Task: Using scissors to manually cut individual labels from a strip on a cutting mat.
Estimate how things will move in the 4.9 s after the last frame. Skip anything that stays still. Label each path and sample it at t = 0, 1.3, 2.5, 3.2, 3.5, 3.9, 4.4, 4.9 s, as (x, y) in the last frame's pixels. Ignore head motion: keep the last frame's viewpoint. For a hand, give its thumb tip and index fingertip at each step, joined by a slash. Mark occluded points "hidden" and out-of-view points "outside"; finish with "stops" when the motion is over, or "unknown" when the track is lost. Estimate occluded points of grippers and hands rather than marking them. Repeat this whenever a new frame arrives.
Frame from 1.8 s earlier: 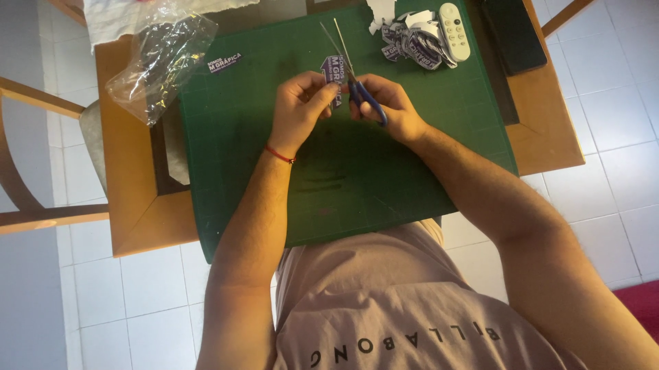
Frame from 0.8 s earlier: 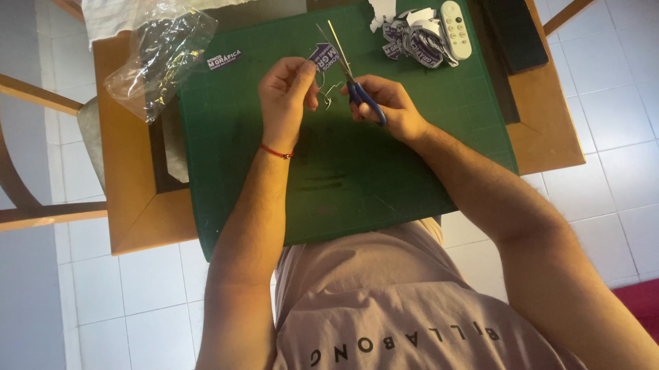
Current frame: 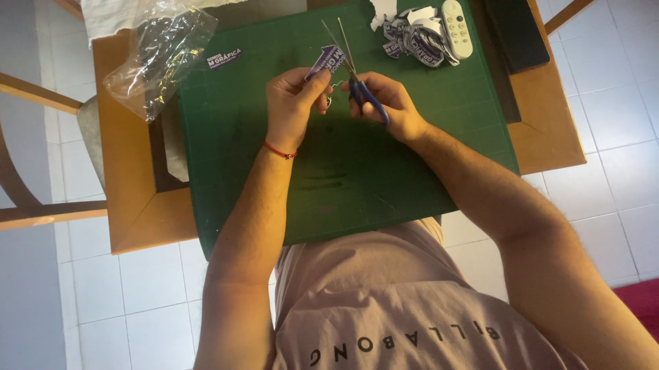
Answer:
blue-handled scissors: (354, 77) (347, 84) (350, 80) (349, 83) (355, 74) (348, 85) (348, 94) (348, 95)
purple printed label: (323, 67) (310, 66) (321, 70) (310, 63) (291, 60) (291, 60) (278, 55) (275, 53)
left hand: (329, 75)/(330, 87) (313, 70)/(314, 80) (326, 77)/(327, 87) (316, 71)/(315, 72) (297, 67)/(291, 62) (299, 63)/(298, 58) (288, 60)/(286, 56) (285, 57)/(282, 53)
right hand: (364, 108)/(345, 89) (360, 112)/(342, 98) (362, 110)/(343, 93) (360, 113)/(342, 96) (372, 93)/(348, 93) (362, 113)/(342, 98) (368, 120)/(343, 108) (366, 119)/(344, 110)

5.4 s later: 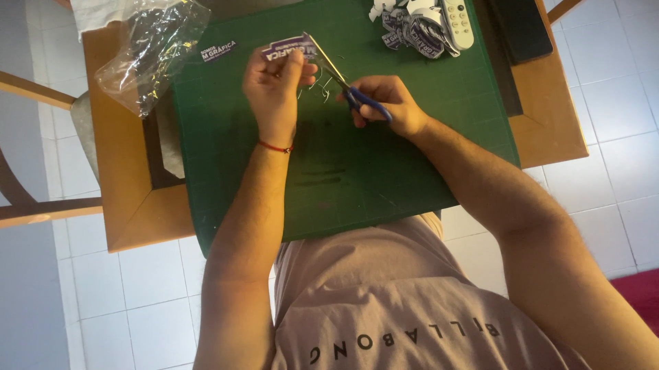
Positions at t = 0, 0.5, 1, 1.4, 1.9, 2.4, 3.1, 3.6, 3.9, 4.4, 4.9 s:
purple printed label: (289, 48) (305, 56) (309, 58) (305, 59) (303, 58) (305, 60) (316, 62) (312, 61) (309, 58) stops
left hand: (298, 54)/(293, 50) (317, 64)/(303, 55) (320, 66)/(306, 57) (319, 68)/(299, 51) (316, 67)/(296, 50) (318, 68)/(306, 52) (320, 66)/(311, 62) (315, 64)/(309, 58) (312, 62)/(307, 53) stops
right hand: (360, 111)/(341, 100) (356, 108)/(338, 90) (357, 107)/(337, 88) (357, 108)/(337, 90) (356, 109)/(338, 92) (358, 108)/(338, 92) (359, 104)/(340, 87) stops

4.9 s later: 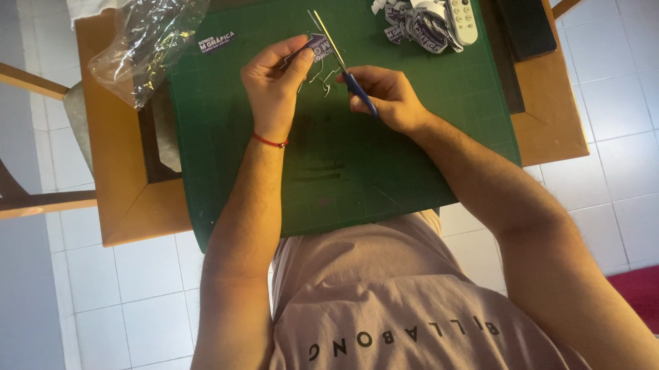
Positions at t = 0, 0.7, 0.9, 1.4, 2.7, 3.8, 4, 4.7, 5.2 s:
blue-handled scissors: (345, 71) (344, 72) (344, 72) (343, 75) (377, 45) (350, 70) (345, 73) stops
purple printed label: (309, 50) (308, 52) (308, 52) (298, 50) (347, 73) (308, 47) (299, 46) (292, 41) (292, 41)
left hand: (309, 54)/(305, 42) (308, 53)/(303, 41) (308, 52)/(303, 41) (298, 51)/(296, 40) (363, 87)/(355, 68) (323, 49)/(327, 61) (315, 45)/(321, 59) (308, 48)/(314, 55) (306, 47)/(313, 60)
right hand: (352, 104)/(339, 80) (352, 105)/(339, 80) (351, 105)/(339, 81) (352, 109)/(338, 85) (351, 87)/(359, 54) (352, 102)/(345, 75) (345, 104)/(337, 75) (348, 110)/(337, 76) (349, 110)/(337, 78)

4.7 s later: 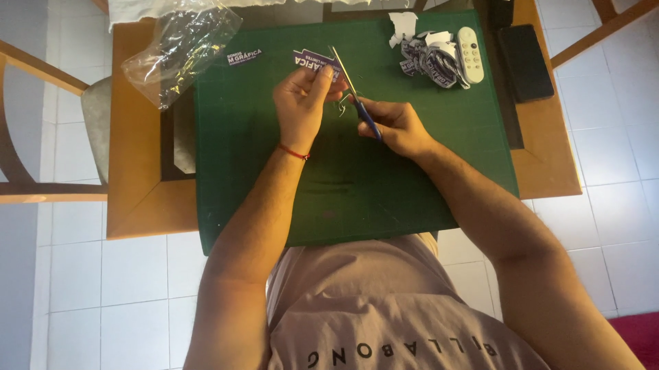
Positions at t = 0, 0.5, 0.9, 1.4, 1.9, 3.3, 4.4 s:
purple printed label: (317, 64) (317, 63) (317, 63) (314, 65) (302, 66) (304, 42) (310, 44)
left hand: (331, 71)/(335, 78) (329, 70)/(334, 82) (330, 70)/(333, 82) (330, 67)/(331, 83) (317, 65)/(317, 64) (311, 63)/(304, 50) (316, 65)/(312, 55)

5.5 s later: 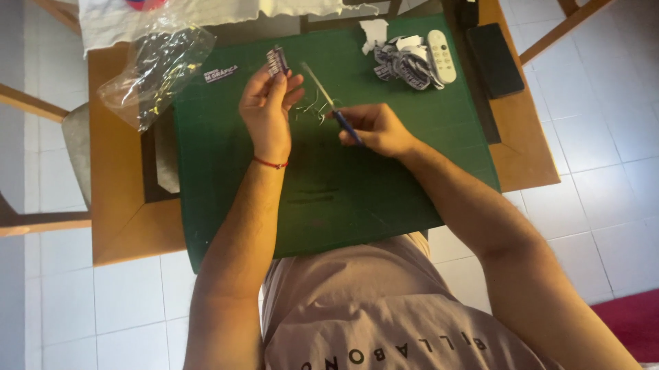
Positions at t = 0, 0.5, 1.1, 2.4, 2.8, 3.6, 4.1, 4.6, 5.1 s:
blue-handled scissors: (333, 107) (332, 110) (331, 113) (331, 115) (333, 115) (375, 76) (373, 76) (341, 103) (339, 104)
purple printed label: (278, 63) (293, 58) (297, 58) (300, 59) (300, 59) (356, 93) (348, 87) (315, 66) (330, 73)
left hand: (282, 77)/(277, 63) (284, 76)/(275, 63) (287, 78)/(274, 60) (289, 78)/(276, 60) (287, 79)/(275, 61) (341, 104)/(338, 100) (335, 98)/(333, 93) (308, 83)/(304, 77) (319, 91)/(314, 81)
right hand: (340, 137)/(329, 116) (342, 141)/(329, 116) (342, 143)/(331, 118) (341, 144)/(330, 119) (344, 143)/(331, 120) (352, 113)/(360, 90) (353, 111)/(365, 91) (347, 137)/(334, 110) (350, 133)/(332, 113)

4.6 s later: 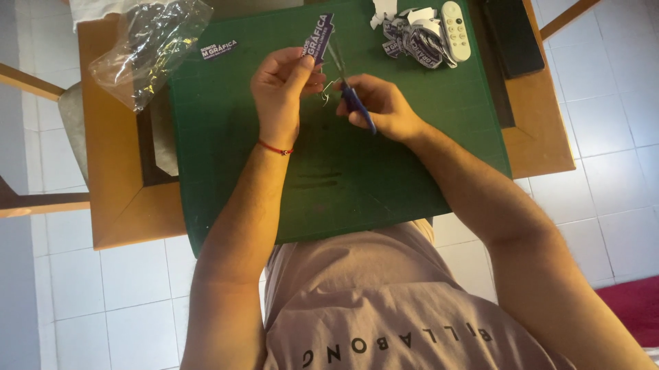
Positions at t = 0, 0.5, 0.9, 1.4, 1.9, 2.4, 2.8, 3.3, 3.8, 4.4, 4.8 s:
purple printed label: (317, 41) (334, 48) (337, 49) (336, 49) (337, 49) (336, 50) (339, 50) (328, 49) (324, 50) stops
left hand: (310, 60)/(305, 53) (321, 68)/(316, 58) (322, 67)/(318, 59) (322, 68)/(317, 59) (322, 67)/(318, 57) (321, 67)/(317, 57) (325, 69)/(320, 61) (327, 71)/(320, 65) (326, 68)/(326, 71) stops

